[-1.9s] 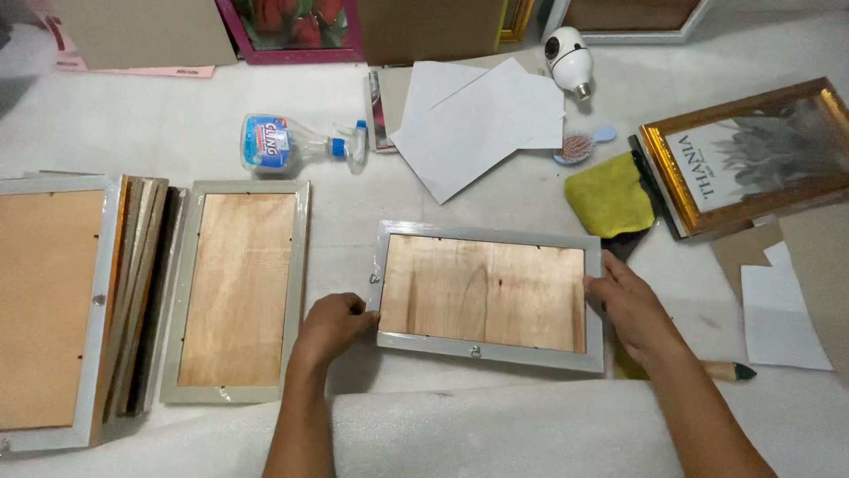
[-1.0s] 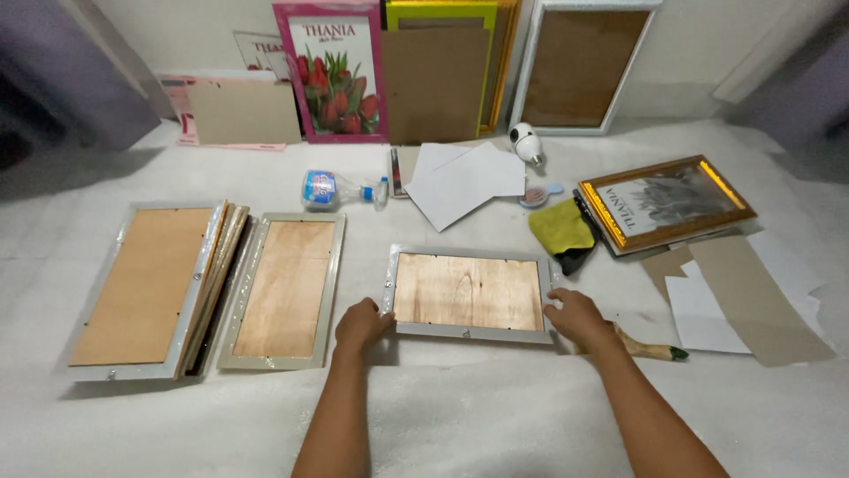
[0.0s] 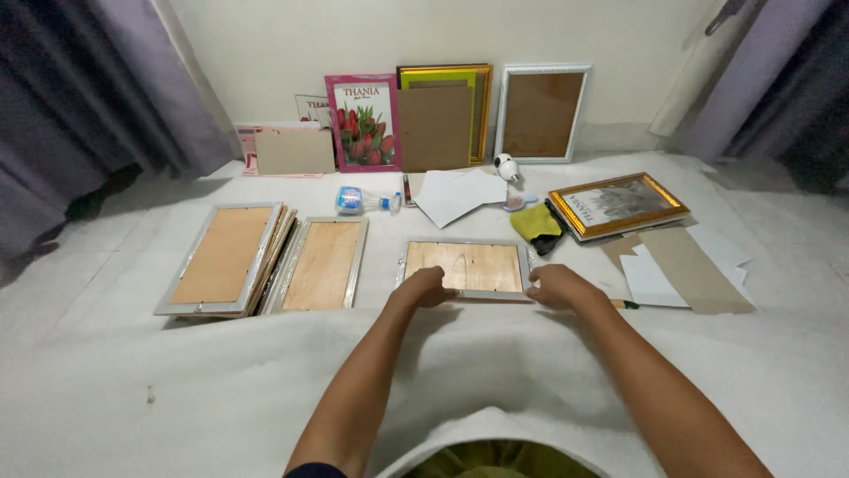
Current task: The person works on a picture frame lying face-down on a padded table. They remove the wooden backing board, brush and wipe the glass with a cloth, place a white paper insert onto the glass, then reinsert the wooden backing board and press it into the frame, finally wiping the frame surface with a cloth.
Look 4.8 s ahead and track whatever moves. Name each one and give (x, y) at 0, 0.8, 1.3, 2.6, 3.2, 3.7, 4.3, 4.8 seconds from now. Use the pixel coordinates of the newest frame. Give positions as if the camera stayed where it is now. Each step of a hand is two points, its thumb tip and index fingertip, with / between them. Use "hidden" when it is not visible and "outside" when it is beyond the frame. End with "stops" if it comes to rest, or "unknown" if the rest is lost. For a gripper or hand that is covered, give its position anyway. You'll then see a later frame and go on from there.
left hand: (459, 296)/(438, 285) (512, 333)/(491, 315) (476, 317)/(473, 303) (417, 269)/(394, 267) (422, 278)/(397, 274) (423, 279)/(398, 272) (425, 273)/(408, 281) (419, 269)/(408, 279)
right hand: (529, 291)/(533, 282) (528, 301)/(528, 286) (504, 266)/(504, 261) (520, 272)/(530, 270) (517, 265)/(527, 278) (519, 265)/(528, 278) (511, 266)/(524, 271) (512, 276)/(523, 281)

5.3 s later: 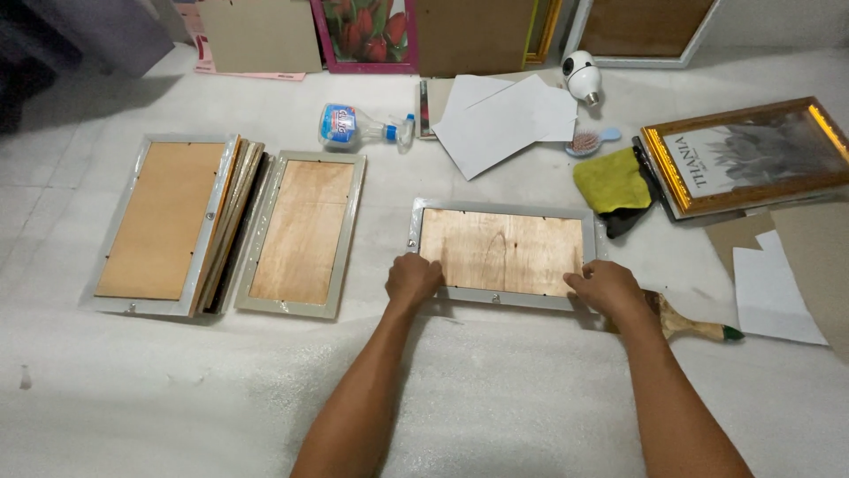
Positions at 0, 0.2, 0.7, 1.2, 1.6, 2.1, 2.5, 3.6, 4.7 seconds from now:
left hand: (439, 268)/(426, 275) (415, 266)/(413, 272) (424, 268)/(416, 273) (424, 268)/(417, 273) (417, 267)/(412, 273) (423, 267)/(413, 273) (422, 267)/(414, 273) (426, 258)/(412, 262) (426, 258)/(420, 262)
right hand: (571, 283)/(587, 279) (575, 280)/(589, 277) (579, 283)/(590, 276) (578, 283)/(590, 279) (579, 280)/(590, 278) (579, 285)/(590, 279) (560, 298)/(579, 285) stops

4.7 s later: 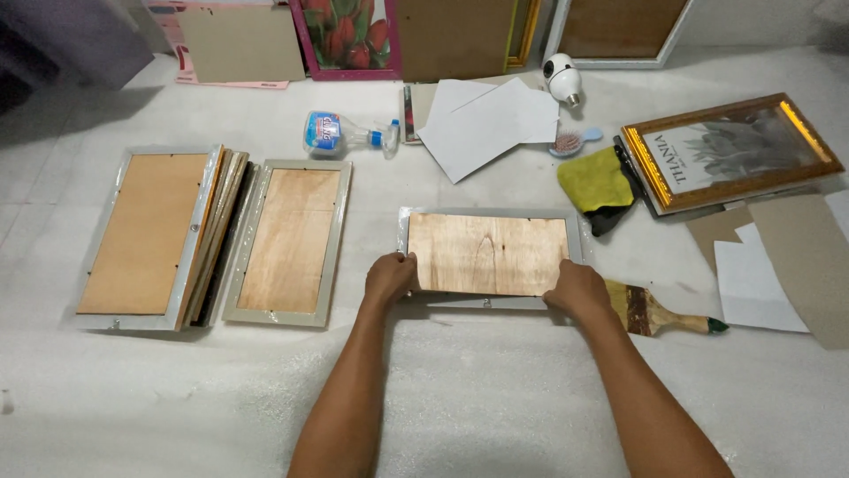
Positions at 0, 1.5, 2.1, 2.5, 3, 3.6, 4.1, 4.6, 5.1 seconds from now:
silver-gray picture frame: (488, 258) (489, 261) (499, 272) (490, 259) (496, 253) (502, 251) stops
wooden backing board: (487, 255) (489, 256) (508, 213) (658, 178) (677, 206) (669, 201) stops
clear plastic sheet: hidden hidden hidden (483, 254) (483, 254) (493, 250) (456, 233) (370, 202) (354, 240)
left hand: (414, 259)/(409, 264) (415, 282)/(408, 280) (407, 219)/(412, 219) (432, 261)/(408, 249) (411, 273)/(397, 269) (447, 260)/(426, 248) (472, 281)/(481, 274) (405, 235)/(363, 233) (452, 285)/(429, 250)
right hand: (546, 296)/(564, 278) (549, 301)/(561, 264) (602, 235)/(607, 223) (698, 239)/(698, 232) (696, 247)/(710, 272) (517, 301)/(533, 272) (484, 275)/(487, 246) (524, 265)/(542, 246) (538, 281)/(583, 259)

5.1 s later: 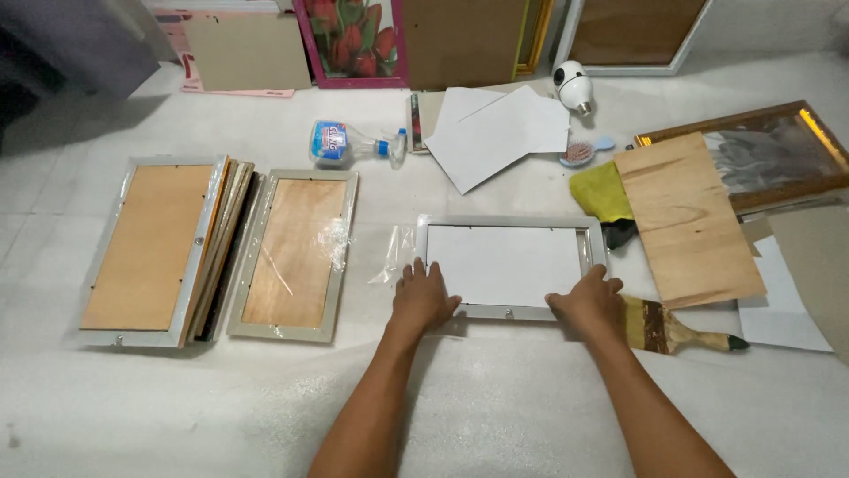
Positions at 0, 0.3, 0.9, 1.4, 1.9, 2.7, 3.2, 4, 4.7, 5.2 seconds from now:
white paper insert: (504, 266) (501, 268) (520, 263) (731, 198) (676, 214) stops
wide wooden paintbrush: (669, 329) (669, 329) (669, 329) (669, 329) (665, 331) (666, 318) (487, 276) (450, 287) (450, 291) (453, 270)
left hand: (458, 304)/(433, 267) (460, 307)/(429, 276) (459, 301)/(431, 267) (450, 305)/(407, 258) (449, 335)/(389, 305) (468, 354)/(391, 303) (451, 308)/(397, 300) (442, 314)/(393, 296) (440, 314)/(389, 293) (449, 306)/(392, 295)
right hand: (546, 301)/(592, 278) (547, 304)/(585, 282) (602, 275)/(597, 268) (740, 274)/(733, 275) (673, 295)/(705, 309) (708, 325)/(711, 325) (518, 303)/(504, 283) (469, 300)/(452, 289) (458, 312)/(442, 297) (481, 293)/(447, 269)

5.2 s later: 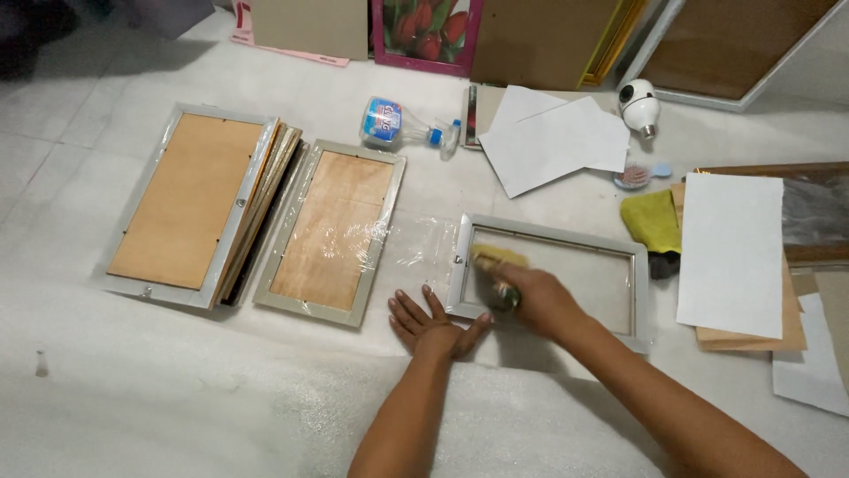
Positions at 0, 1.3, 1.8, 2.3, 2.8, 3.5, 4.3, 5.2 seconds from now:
wide wooden paintbrush: (496, 275) (638, 305) (495, 271) (627, 274) (570, 264) (503, 240) (493, 269) (519, 254)
right hand: (519, 304)/(488, 272) (645, 307)/(653, 321) (495, 265)/(494, 262) (610, 270)/(629, 279) (571, 256)/(582, 267) (507, 237)/(510, 247) (494, 262)/(491, 271) (517, 247)/(519, 260)

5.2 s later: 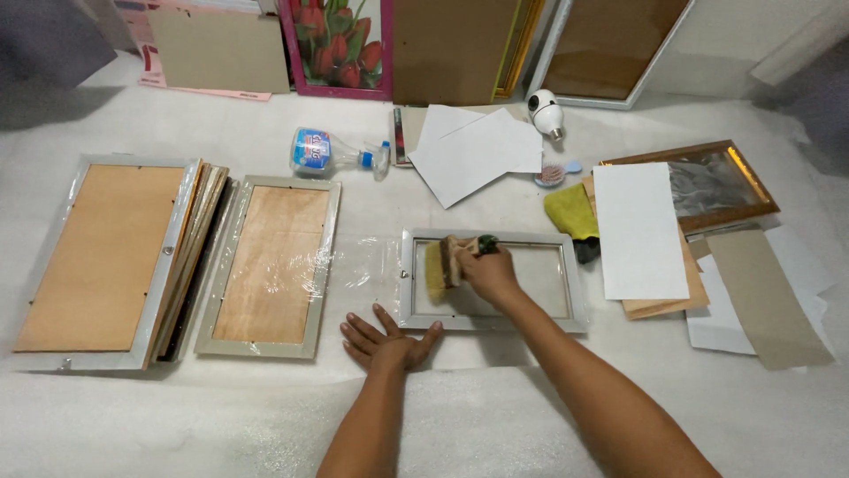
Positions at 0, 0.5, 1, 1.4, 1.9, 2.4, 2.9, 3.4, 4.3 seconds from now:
wide wooden paintbrush: (455, 260) (508, 283) (587, 282) (618, 333) (637, 318) stops
glass cleaner spray bottle: (332, 153) (332, 153) (332, 153) (332, 153) (332, 153) (333, 142) (333, 135) (376, 249) (406, 191)
left hand: (437, 319)/(374, 308) (436, 320)/(372, 305) (434, 321)/(369, 307) (436, 327)/(368, 308) (414, 271)/(377, 282) (358, 161)/(356, 157) (366, 145)/(364, 149) (435, 254)/(425, 241) (434, 188)/(439, 158)
right hand: (453, 253)/(457, 265) (499, 287)/(501, 278) (581, 285)/(584, 295) (603, 316)/(619, 304) (600, 293)/(619, 266) (558, 300)/(564, 279) (551, 301)/(555, 283) (597, 280)/(600, 262) (604, 287)/(605, 267)

